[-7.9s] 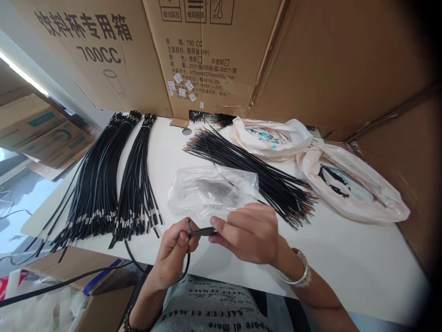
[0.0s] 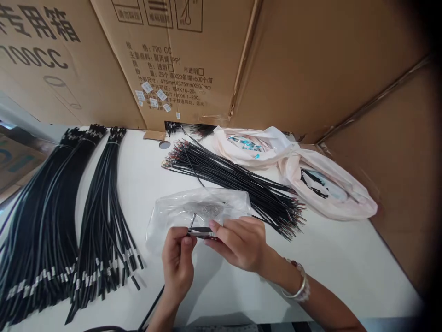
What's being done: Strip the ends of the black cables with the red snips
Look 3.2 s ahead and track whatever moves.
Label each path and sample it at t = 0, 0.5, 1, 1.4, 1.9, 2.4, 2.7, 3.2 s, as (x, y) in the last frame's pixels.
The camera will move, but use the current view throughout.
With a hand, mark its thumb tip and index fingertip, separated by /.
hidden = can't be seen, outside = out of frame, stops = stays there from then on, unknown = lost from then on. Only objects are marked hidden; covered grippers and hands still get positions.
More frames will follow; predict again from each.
red-handled snips: (210, 234) (210, 238) (209, 227) (210, 233) (210, 229) (212, 223) stops
single black cable: (188, 235) (187, 238) (187, 234) (188, 242) (189, 232) (192, 228) stops
left hand: (186, 234)/(191, 241) (186, 239)/(187, 232) (187, 234)/(188, 231) (187, 245)/(187, 246) (192, 235)/(189, 243) (193, 232)/(192, 236) stops
right hand: (207, 240)/(209, 225) (208, 242)/(211, 226) (207, 232)/(210, 218) (203, 234)/(207, 235) (202, 231)/(208, 232) (203, 226)/(214, 231) (204, 222)/(215, 229) (203, 221)/(216, 226)

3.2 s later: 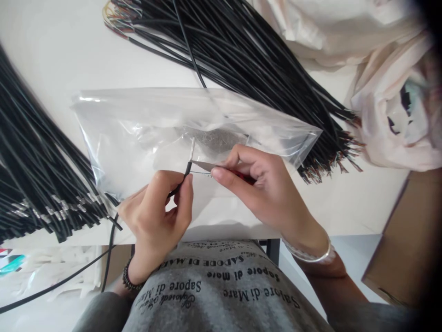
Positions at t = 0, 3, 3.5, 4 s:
red-handled snips: (224, 172) (222, 194) stops
single black cable: (186, 173) (174, 178) (177, 180) (180, 182)
left hand: (187, 181)/(186, 190) (172, 183)/(183, 192) unknown
right hand: (205, 174)/(229, 182) (203, 198)/(214, 193) (203, 197)/(213, 190) (204, 200)/(209, 190)

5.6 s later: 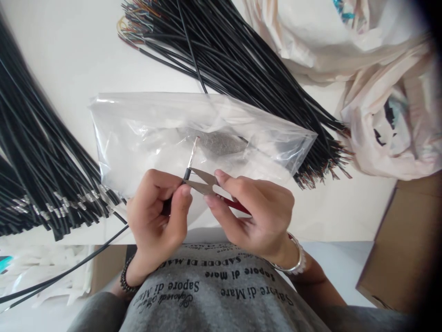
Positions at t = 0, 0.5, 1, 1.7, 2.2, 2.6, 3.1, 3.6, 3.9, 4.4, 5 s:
red-handled snips: (221, 193) (223, 193) (225, 189) (225, 186) (241, 185) (223, 207) hidden hidden hidden hidden hidden
single black cable: hidden (188, 181) (188, 181) (190, 180) (171, 178) (166, 194) (184, 243) hidden hidden hidden hidden
right hand: (208, 193)/(211, 183) (208, 194)/(215, 188) (209, 187)/(214, 188) (211, 186)/(218, 189) (220, 187)/(238, 185) (206, 211)/(224, 206) unknown

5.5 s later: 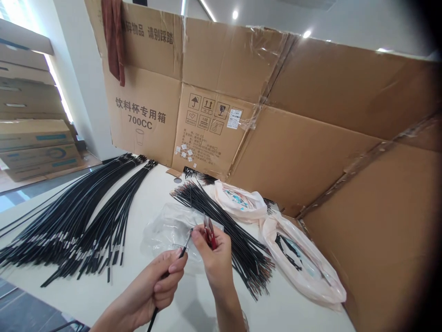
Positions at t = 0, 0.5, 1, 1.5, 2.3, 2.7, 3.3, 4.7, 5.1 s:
red-handled snips: (210, 235) (202, 238) (203, 226) (193, 237) (192, 238) (193, 231) (206, 218) (203, 225) (203, 223)
single black cable: (182, 254) (184, 243) (168, 230) (168, 227) (167, 230) (171, 225) (181, 230) (178, 236) (173, 236)
blue foil strip: hidden hidden hidden hidden hidden hidden hidden (193, 219) (187, 225)
left hand: (181, 248)/(172, 270) (180, 242)/(178, 255) (171, 228)/(168, 244) (169, 225)/(167, 240) (167, 228)/(170, 236) (173, 222)/(170, 235) (183, 227)/(176, 243) (176, 231)/(180, 246) (168, 235)/(160, 258)
right hand: (192, 229)/(191, 237) (192, 230)/(194, 232) (194, 224)/(195, 223) (182, 233)/(187, 234) (182, 236)/(188, 241) (186, 229)/(189, 234) (186, 217)/(192, 219) (189, 221)/(193, 230) (186, 221)/(193, 228)

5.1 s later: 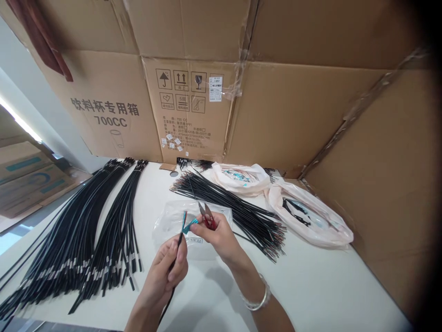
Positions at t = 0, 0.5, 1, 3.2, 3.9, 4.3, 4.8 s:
red-handled snips: (208, 218) (251, 174) (246, 173) (245, 172) (191, 256) (181, 258) (185, 257)
single black cable: (180, 240) (175, 236) (161, 256) (152, 284) (158, 261) (159, 259) (163, 261)
blue foil strip: (191, 225) (252, 170) hidden hidden hidden hidden hidden
left hand: (173, 242)/(172, 265) (175, 233)/(175, 250) (157, 250)/(157, 279) (150, 284)/(162, 288) (156, 262)/(166, 269) (157, 260)/(167, 267) (161, 262)/(167, 262)
right hand: (189, 222)/(199, 225) (250, 170)/(253, 170) (239, 172)/(240, 172) (233, 167)/(238, 174) (189, 263)/(193, 248) (187, 249)/(185, 250) (190, 247)/(188, 248)

